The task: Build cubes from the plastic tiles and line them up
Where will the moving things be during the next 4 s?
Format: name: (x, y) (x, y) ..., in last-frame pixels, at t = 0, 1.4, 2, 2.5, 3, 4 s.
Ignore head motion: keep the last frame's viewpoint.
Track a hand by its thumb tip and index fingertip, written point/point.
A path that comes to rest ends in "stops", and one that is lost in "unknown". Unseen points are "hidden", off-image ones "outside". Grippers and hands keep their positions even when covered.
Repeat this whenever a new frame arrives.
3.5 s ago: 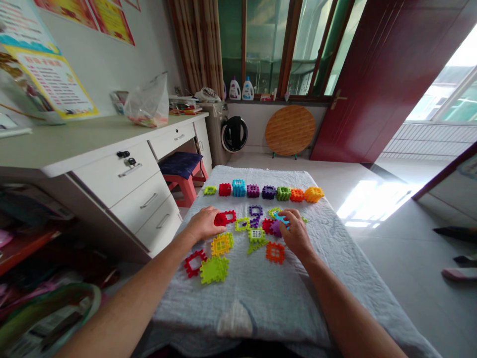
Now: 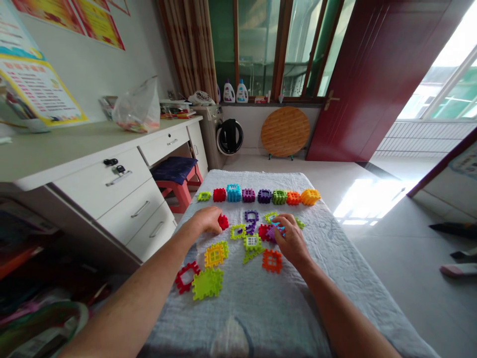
red square tile: (223, 222) (220, 188) stops
solid purple tile: (272, 234) (272, 234) (272, 234) (272, 234) (274, 233) (283, 226)
solid lime green tile: (210, 282) (210, 282) (210, 282) (210, 282) (210, 282) (200, 264)
left hand: (218, 231)/(219, 224) (216, 197)/(220, 191) (215, 199)/(219, 195) (216, 199)/(220, 177) (213, 205)/(217, 188) (194, 273)/(207, 262)
right hand: (276, 229)/(271, 223) (277, 230)/(270, 223) (277, 230)/(270, 224) (286, 224)/(280, 216) (271, 242)/(271, 225) (280, 229)/(281, 218)

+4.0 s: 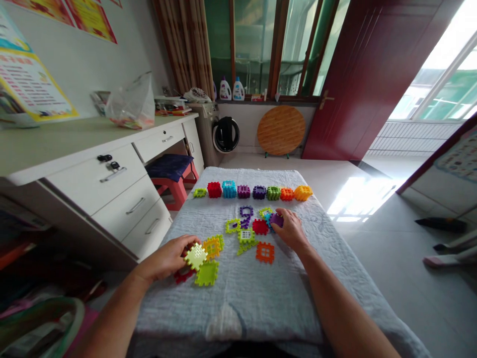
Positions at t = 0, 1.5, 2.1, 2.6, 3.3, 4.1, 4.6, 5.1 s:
solid purple tile: (277, 221) (274, 220) (277, 215) (259, 195) (244, 185) stops
red open frame tile: (183, 271) (216, 230) (212, 222) (205, 231) (206, 226) (203, 232) (207, 223) (208, 222)
solid lime green tile: (196, 257) (222, 263) stops
dark purple frame tile: (246, 211) (246, 211) (246, 211) (246, 211) (246, 211) (246, 210) (252, 195) (254, 193)
left hand: (190, 265)/(202, 254) (219, 229)/(216, 222) (218, 222)/(220, 224) (205, 227)/(213, 220) (208, 227)/(214, 221) (200, 238)/(212, 223) (205, 220)/(212, 216) (207, 220)/(211, 215)
right hand: (274, 223)/(275, 212) (272, 225)/(272, 212) (276, 221)/(275, 209) (260, 201)/(257, 193) (245, 192)/(242, 181) (246, 216)/(243, 208) (247, 201)/(247, 190) (244, 195)/(240, 180)

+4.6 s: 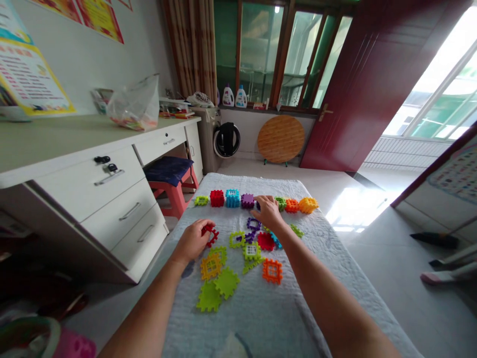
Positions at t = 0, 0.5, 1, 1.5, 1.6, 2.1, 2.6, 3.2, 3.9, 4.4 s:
red open frame tile: (209, 235) (211, 234) (212, 235) (213, 240) (214, 236) (227, 235) stops
dark purple frame tile: (253, 224) (253, 224) (253, 224) (253, 224) (253, 223) (255, 221) (260, 220) (264, 197) stops
left hand: (208, 232)/(215, 227) (210, 232)/(215, 226) (209, 236)/(214, 228) (208, 236)/(213, 233) (210, 233)/(214, 229) (216, 228)/(219, 224) (218, 231)/(221, 227) (219, 234)/(222, 229) stops
right hand: (253, 212)/(252, 200) (248, 205)/(245, 190) (248, 205)/(244, 190) (254, 219)/(252, 210) (252, 228)/(252, 219) (253, 227)/(252, 214) (259, 228)/(255, 214) (264, 201)/(263, 189) (297, 217)/(294, 213) (299, 219)/(297, 218)

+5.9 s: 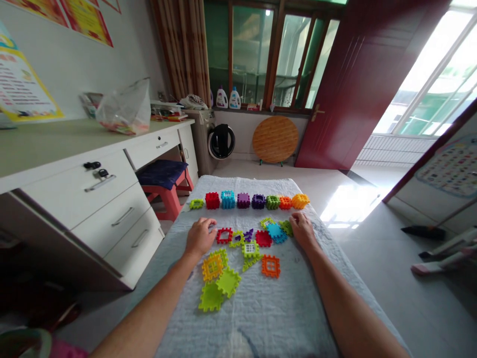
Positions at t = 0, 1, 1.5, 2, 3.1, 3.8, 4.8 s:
light blue window tile: (279, 237) (279, 237) (279, 237) (280, 232) (270, 232) (270, 233) (237, 223)
solid light blue tile: (274, 230) (274, 230) (274, 230) (275, 228) (264, 230) (262, 221) (261, 222)
left hand: (214, 228)/(216, 225) (217, 228)/(219, 222) (217, 228)/(219, 222) (217, 228)/(218, 222) (217, 225)/(220, 220) (218, 224)/(222, 219) (238, 223)/(234, 222)
right hand: (292, 218)/(291, 217) (294, 219)/(291, 219) (281, 229)/(280, 220) (275, 236)/(272, 220) (271, 236)/(268, 233) (271, 229)/(269, 229) (262, 229)/(262, 224)

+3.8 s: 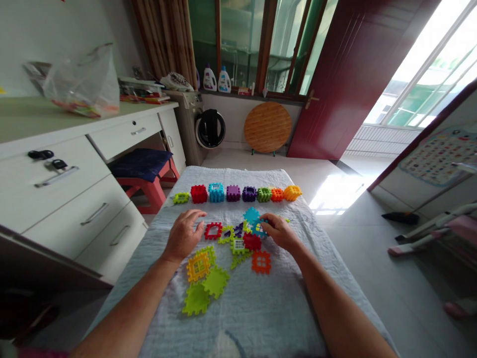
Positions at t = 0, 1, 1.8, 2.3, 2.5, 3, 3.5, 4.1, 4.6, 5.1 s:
light blue window tile: (259, 229) (223, 221) (236, 235) (234, 231) (235, 232) hidden hidden (217, 187) stops
solid light blue tile: (251, 216) (250, 216) (238, 231) (235, 227) (236, 228) (239, 232) (244, 240) (216, 182) stops
left hand: (203, 221)/(207, 216) (224, 220)/(220, 219) (235, 227)/(237, 223) (237, 228)/(236, 219) (237, 228)/(237, 219) (239, 246)/(243, 216) (237, 245)/(246, 231) (215, 193)/(216, 183) (214, 193)/(216, 188) (217, 191)/(217, 174)
right hand: (260, 225)/(259, 224) (251, 224)/(252, 219) (246, 228)/(241, 224) (241, 237)/(241, 221) (240, 236)/(241, 227) (243, 234)/(243, 229) (242, 241)/(242, 235) (268, 217)/(266, 212) (271, 216)/(269, 211) (273, 215)/(271, 209)

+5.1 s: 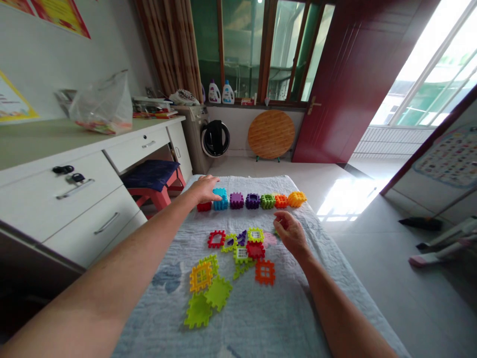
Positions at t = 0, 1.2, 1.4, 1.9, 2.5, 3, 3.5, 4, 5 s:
lime green window tile: (281, 231) (281, 231) (281, 231) (281, 231) (292, 215) (285, 218) (269, 197) (265, 197) (264, 198)
left hand: (220, 199)/(220, 182) (211, 237)/(214, 230) stops
right hand: (276, 223)/(274, 216) (277, 220)/(272, 215) (267, 232)/(267, 228) (286, 226)/(286, 217) (290, 218)/(292, 211) (284, 222)/(282, 210) (275, 202)/(268, 191) (274, 205)/(263, 187) (269, 206)/(261, 187)

